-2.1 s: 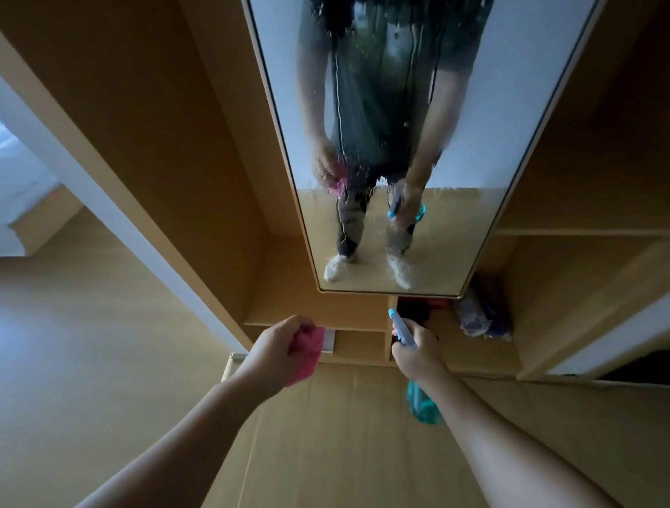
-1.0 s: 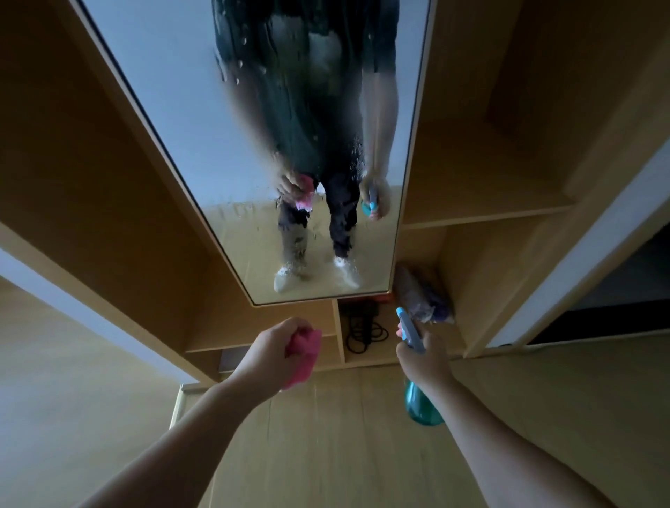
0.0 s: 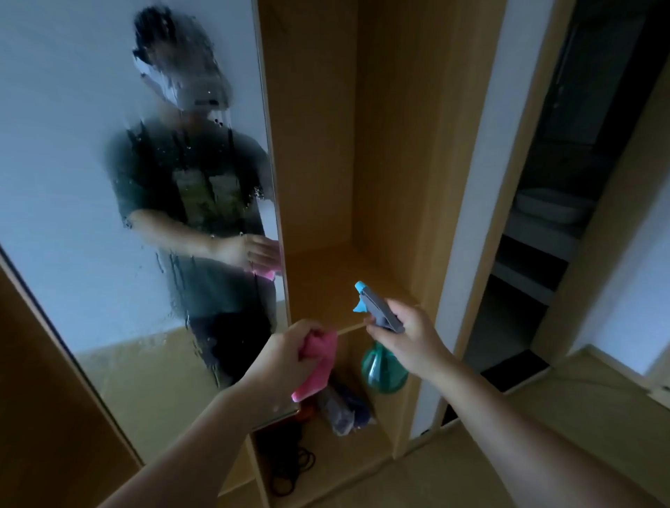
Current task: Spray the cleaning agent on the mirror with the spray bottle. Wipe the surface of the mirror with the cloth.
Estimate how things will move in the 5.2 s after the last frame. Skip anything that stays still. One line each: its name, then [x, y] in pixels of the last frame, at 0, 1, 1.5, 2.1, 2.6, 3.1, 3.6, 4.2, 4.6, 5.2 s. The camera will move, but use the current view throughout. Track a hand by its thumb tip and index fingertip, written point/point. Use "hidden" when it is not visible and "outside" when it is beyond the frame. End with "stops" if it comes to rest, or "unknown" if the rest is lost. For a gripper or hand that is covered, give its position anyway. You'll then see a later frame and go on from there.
green spray bottle: [383, 358] [376, 265] [352, 262] [342, 267] [338, 273] stops
pink cloth: [317, 363] [356, 287] [342, 290] [340, 288] [341, 283] [348, 270] [294, 321] [274, 267] [259, 233] [202, 228]
left hand: [312, 355]/[325, 333] [357, 283]/[355, 255] [342, 287]/[340, 271] [338, 284]/[342, 271] [342, 280]/[338, 263] [346, 264]/[342, 246] [284, 315]/[262, 276] [269, 282]/[257, 249] [181, 195]/[211, 188] [148, 199]/[173, 159]
right hand: [370, 329]/[375, 325] [369, 252]/[361, 240] [344, 250]/[339, 247] [336, 254]/[328, 250] [338, 240]/[335, 224] [343, 238]/[336, 238] [297, 288]/[284, 281] [280, 239]/[250, 234] [275, 192]/[255, 175] [187, 167]/[196, 165]

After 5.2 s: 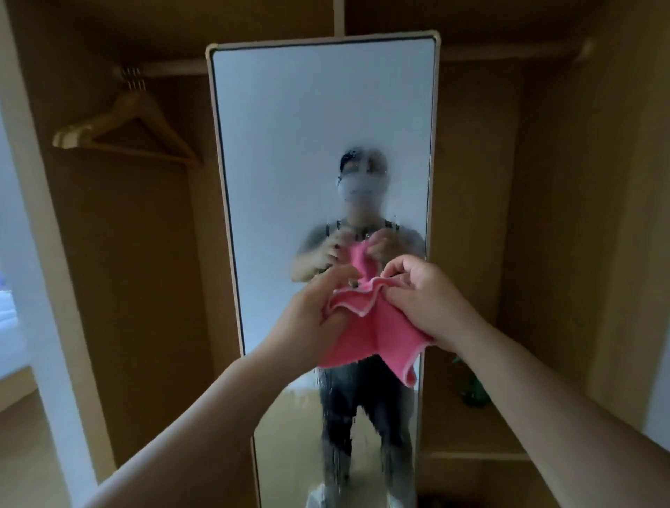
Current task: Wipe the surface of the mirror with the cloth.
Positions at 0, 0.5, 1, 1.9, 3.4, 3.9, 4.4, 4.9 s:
pink cloth: [374, 330] [319, 295] [352, 233] [388, 134] [389, 120] [386, 113] [387, 144] [383, 188]
left hand: [343, 303]/[367, 279] [263, 259]/[292, 245] [314, 197]/[302, 202] [360, 141]/[359, 137] [222, 144]/[224, 137] unknown
right hand: [371, 281]/[376, 279] [364, 283]/[359, 270] [397, 194]/[393, 201] [389, 89]/[392, 75] [370, 100]/[383, 68] [369, 91]/[385, 58] [369, 130]/[386, 99] [367, 181]/[380, 149]

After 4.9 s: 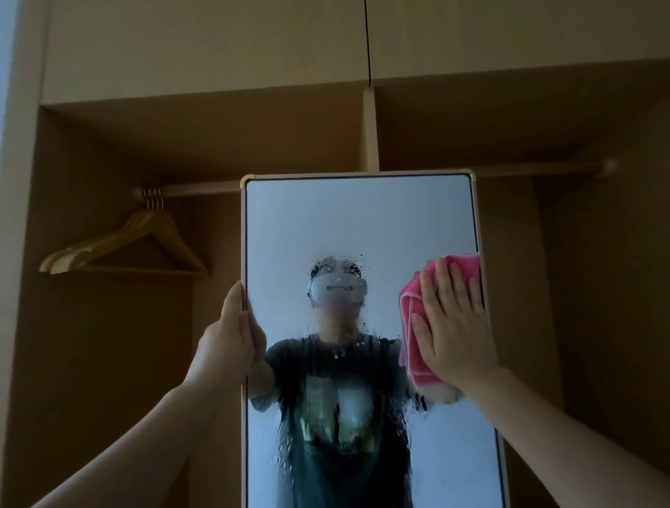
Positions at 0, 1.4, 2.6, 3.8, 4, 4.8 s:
pink cloth: [438, 317] [403, 224] [380, 358] [353, 228] [350, 240] [334, 353]
left hand: [246, 307]/[240, 277] [246, 312]/[238, 280] [248, 317]/[241, 283] [229, 334]/[225, 312] [216, 315]/[195, 289] [243, 325]/[234, 281]
right hand: [416, 309]/[427, 269] [383, 209]/[400, 176] [362, 352]/[371, 309] [333, 221]/[340, 186] [328, 234]/[338, 199] [312, 353]/[317, 310]

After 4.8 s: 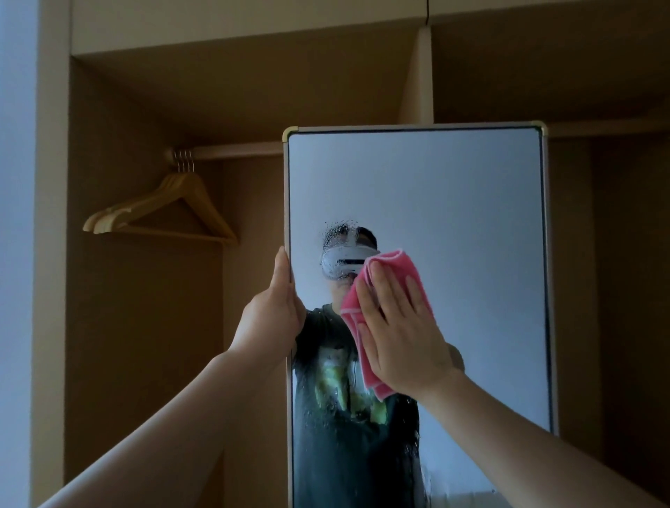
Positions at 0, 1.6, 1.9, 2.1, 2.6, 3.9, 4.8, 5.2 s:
pink cloth: [382, 319] [334, 193] [327, 259] [330, 290] [328, 297] [315, 249] [317, 269] [319, 272]
right hand: [360, 319]/[364, 275] [313, 197]/[317, 162] [302, 258]/[305, 218] [301, 292]/[305, 248] [302, 295]/[300, 253] [290, 246]/[294, 205] [293, 272]/[296, 227] [294, 278]/[297, 233]

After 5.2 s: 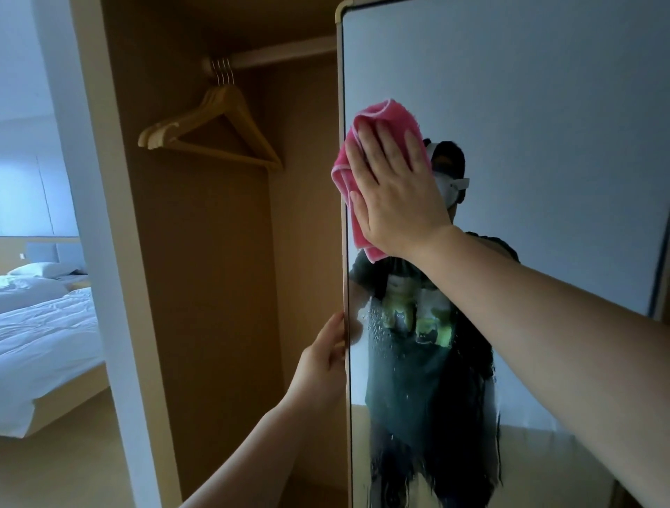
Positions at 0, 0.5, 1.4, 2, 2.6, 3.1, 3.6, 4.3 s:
pink cloth: [377, 178] [376, 287] [383, 354] [400, 333] [449, 249] [461, 334] [465, 384] [551, 268]
left hand: [334, 358]/[350, 316] [346, 370]/[352, 314] [337, 373]/[348, 319] [341, 375]/[356, 323] [338, 371]/[354, 324] [337, 375]/[363, 334] [343, 369]/[360, 328] [344, 371]/[359, 330]
right hand: [350, 184]/[352, 133] [350, 295]/[353, 249] [360, 373]/[357, 326] [384, 351]/[370, 305] [430, 256]/[434, 207] [440, 343]/[447, 298] [446, 397]/[447, 352] [518, 271]/[549, 217]

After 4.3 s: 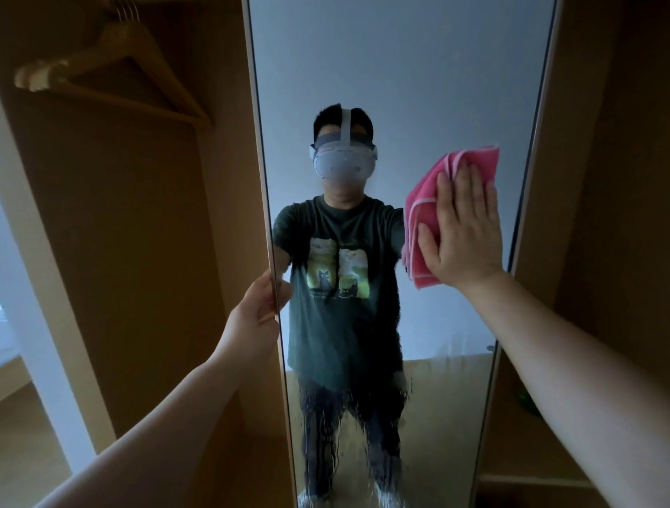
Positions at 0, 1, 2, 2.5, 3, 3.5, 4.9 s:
pink cloth: [447, 213] [460, 318] [478, 214] [472, 267] [467, 292] [465, 299] [429, 409]
left hand: [273, 318]/[286, 280] [277, 316]/[285, 279] [268, 365]/[288, 313] [276, 392]/[291, 350] [289, 416]/[297, 386] [283, 416]/[298, 421] [287, 436]/[284, 406]
right hand: [422, 217]/[446, 168] [439, 318]/[464, 282] [451, 219]/[479, 171] [445, 276]/[467, 234] [443, 298]/[466, 257] [440, 302]/[463, 262] [415, 415]/[414, 378]

